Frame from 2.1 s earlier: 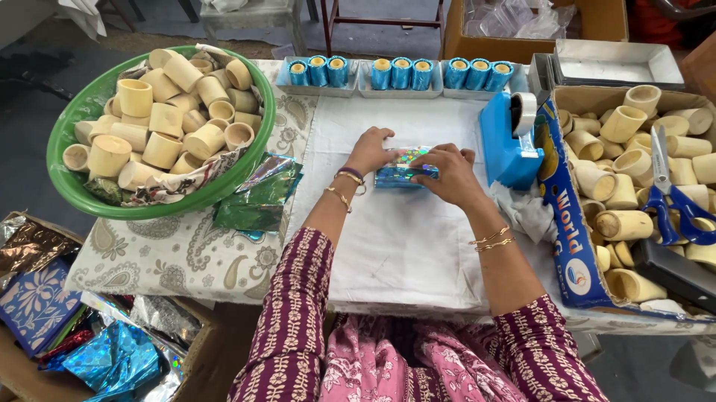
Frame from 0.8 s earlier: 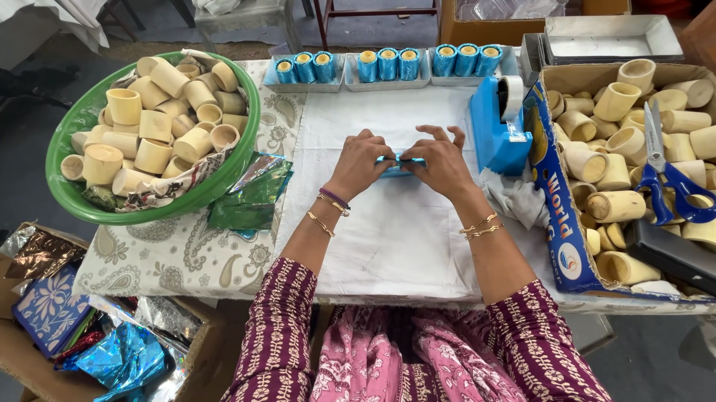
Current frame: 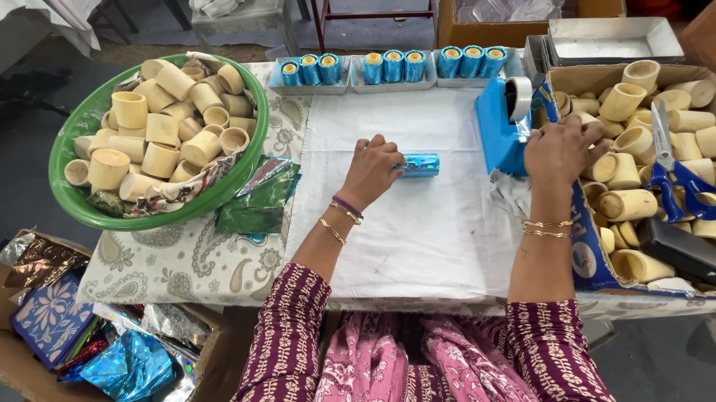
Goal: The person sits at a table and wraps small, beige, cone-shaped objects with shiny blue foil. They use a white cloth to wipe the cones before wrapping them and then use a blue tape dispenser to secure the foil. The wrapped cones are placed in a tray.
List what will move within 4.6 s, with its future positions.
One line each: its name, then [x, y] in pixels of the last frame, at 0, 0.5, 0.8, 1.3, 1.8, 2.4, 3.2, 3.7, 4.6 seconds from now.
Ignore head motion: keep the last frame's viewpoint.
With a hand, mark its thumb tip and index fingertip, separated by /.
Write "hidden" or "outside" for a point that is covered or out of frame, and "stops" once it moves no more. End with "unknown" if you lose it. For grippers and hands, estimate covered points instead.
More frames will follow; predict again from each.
blue foil-wrapped cone: [416, 165] [415, 166] [414, 164] [414, 162] [404, 165] [411, 162] [401, 163] [415, 143] [405, 151]
left hand: [404, 173]/[402, 167] [401, 173]/[399, 167] [401, 171]/[399, 166] [402, 172]/[399, 165] [399, 170]/[395, 167] [400, 174]/[402, 162] [399, 170]/[403, 132] [396, 156]/[393, 128] [401, 156]/[395, 149]
right hand: [537, 133]/[545, 137] [531, 128]/[536, 132] [533, 142]/[557, 122] [467, 151]/[476, 133] [410, 154]/[423, 140] [410, 167]/[435, 145] [414, 181]/[404, 150] [419, 158]/[430, 129] [405, 170]/[419, 142]

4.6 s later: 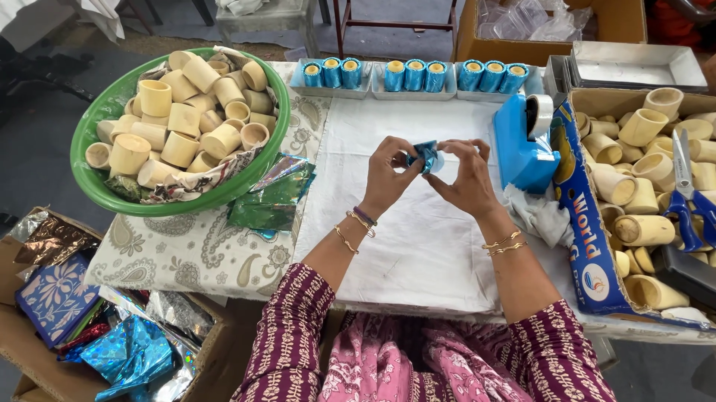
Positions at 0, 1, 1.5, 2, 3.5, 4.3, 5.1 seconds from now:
blue foil-wrapped cone: [426, 157] [419, 167] [416, 137] [432, 158] [428, 175] stops
left hand: [421, 162]/[416, 154] [420, 164]/[424, 149] [398, 141]/[402, 132] [422, 176]/[416, 144] [418, 166]/[417, 173] [425, 172]/[421, 169] [425, 173]/[430, 162]
right hand: [425, 177]/[441, 149] [428, 182]/[428, 150] [441, 158]/[473, 124] [429, 173]/[456, 135] [431, 179]/[450, 162] [434, 179]/[449, 159] [434, 177]/[435, 166]

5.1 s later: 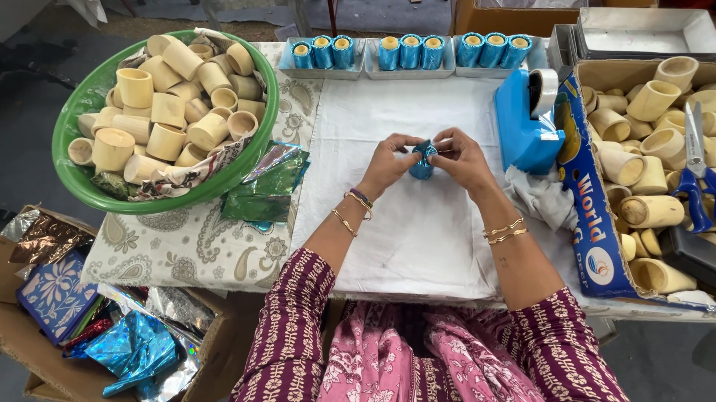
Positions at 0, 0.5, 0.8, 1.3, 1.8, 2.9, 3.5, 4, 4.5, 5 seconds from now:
left hand: [419, 155]/[424, 143] [422, 171]/[422, 159] [421, 169]/[420, 169] [424, 171]/[425, 166] [425, 172]/[424, 166] [422, 167]/[415, 171] [420, 174]/[425, 165] [411, 186]/[426, 166] stops
right hand: [429, 159]/[430, 147] [427, 159]/[427, 153] [436, 166]/[436, 159] [558, 123]/[563, 128] [566, 127]/[563, 130] [554, 146]/[585, 125] [555, 153]/[593, 123] [438, 156]/[454, 137] [432, 146]/[443, 132] [429, 157]/[440, 134]

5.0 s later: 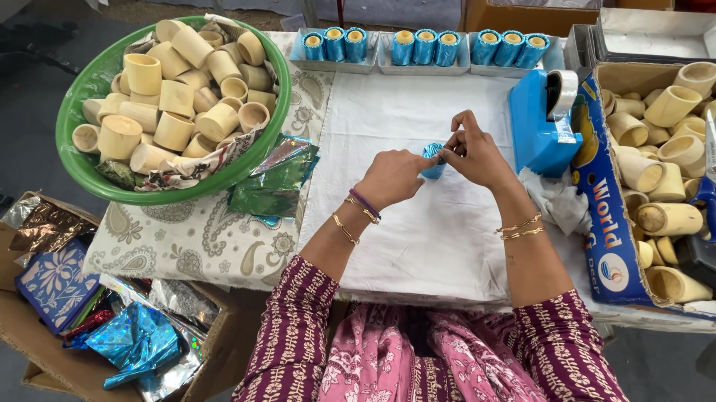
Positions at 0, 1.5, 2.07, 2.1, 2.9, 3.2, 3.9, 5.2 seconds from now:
blue foil-wrapped cone: [433, 160] [436, 160] [437, 160] [437, 160] [451, 154] [450, 158] [448, 160] [447, 165]
left hand: [419, 182]/[438, 160] [418, 170]/[438, 156] [422, 179]/[437, 157] [423, 179]/[438, 157] [400, 135]/[405, 127] [413, 154]/[422, 139] [435, 170]/[440, 151] [445, 177]/[445, 167]
right hand: [441, 152]/[454, 129] [441, 166]/[441, 157] [450, 159]/[446, 151] [451, 158]/[446, 152] [446, 171]/[443, 135] [444, 177]/[435, 144] [444, 180]/[445, 137] [606, 98]/[610, 81]

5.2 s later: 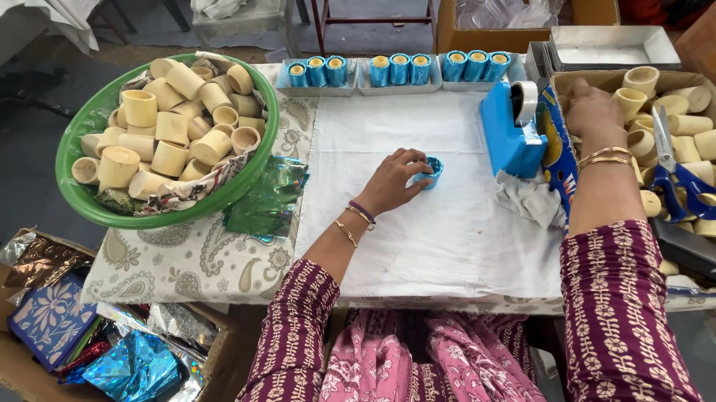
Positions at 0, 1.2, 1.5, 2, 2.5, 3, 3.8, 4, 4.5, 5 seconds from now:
beige hollow cone: hidden [580, 95] [472, 80] [423, 143] [424, 144] [534, 85] [569, 110] stops
left hand: [429, 185]/[428, 175] [416, 162]/[416, 145] [412, 152]/[417, 140] [410, 147]/[416, 135] [407, 150]/[414, 132] [411, 151]/[411, 140] [419, 160]/[411, 131] [428, 186]/[424, 153] [428, 184]/[427, 160] [423, 166]/[427, 161]
right hand: [569, 106]/[570, 92] [566, 105]/[593, 79] [467, 108]/[480, 64] [423, 146]/[415, 124] [423, 148]/[417, 129] [521, 108]/[543, 75] [433, 161]/[425, 150] [436, 173]/[425, 161] [432, 173]/[428, 166] [435, 172]/[428, 167]

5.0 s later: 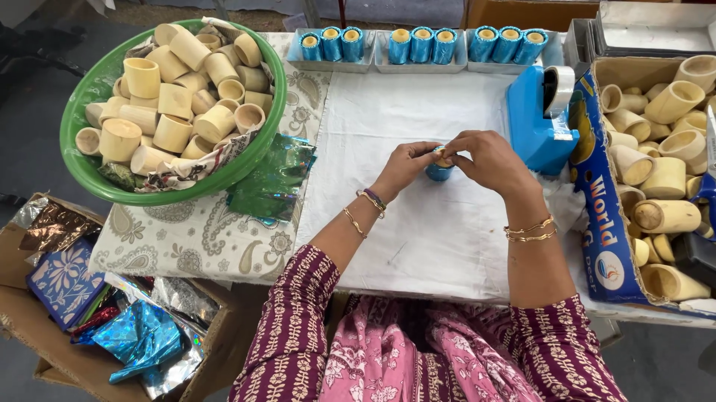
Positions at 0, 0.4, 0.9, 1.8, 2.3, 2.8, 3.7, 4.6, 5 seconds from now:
blue foil-wrapped cone: [440, 166] [439, 166] [437, 170] [389, 103] [302, 75] stops
small round beige lid: [444, 157] [443, 158] [440, 161] [394, 99] [303, 70] [298, 65] stops
white wiping cloth: [565, 205] [565, 205] [565, 205] [565, 205] [565, 205] [565, 205] [465, 187] [461, 168] [372, 108]
beige hollow cone: [249, 117] [249, 117] [249, 117] [249, 117] [249, 117] [249, 117] [249, 117] [250, 117] [423, 100]
left hand: [439, 154]/[443, 148] [436, 155]/[441, 147] [444, 174]/[446, 145] [405, 116]/[386, 90] [312, 81]/[288, 70] [344, 93]/[303, 67] [467, 207]/[477, 164] [465, 184]/[475, 167] [395, 111]/[366, 81]
right hand: [451, 161]/[444, 155] [449, 150]/[446, 129] [443, 162]/[440, 152] [432, 157]/[433, 148] [423, 167]/[424, 158] [422, 172]/[423, 162] [476, 187]/[476, 146] [242, 135]/[250, 119] [434, 77]/[429, 102]

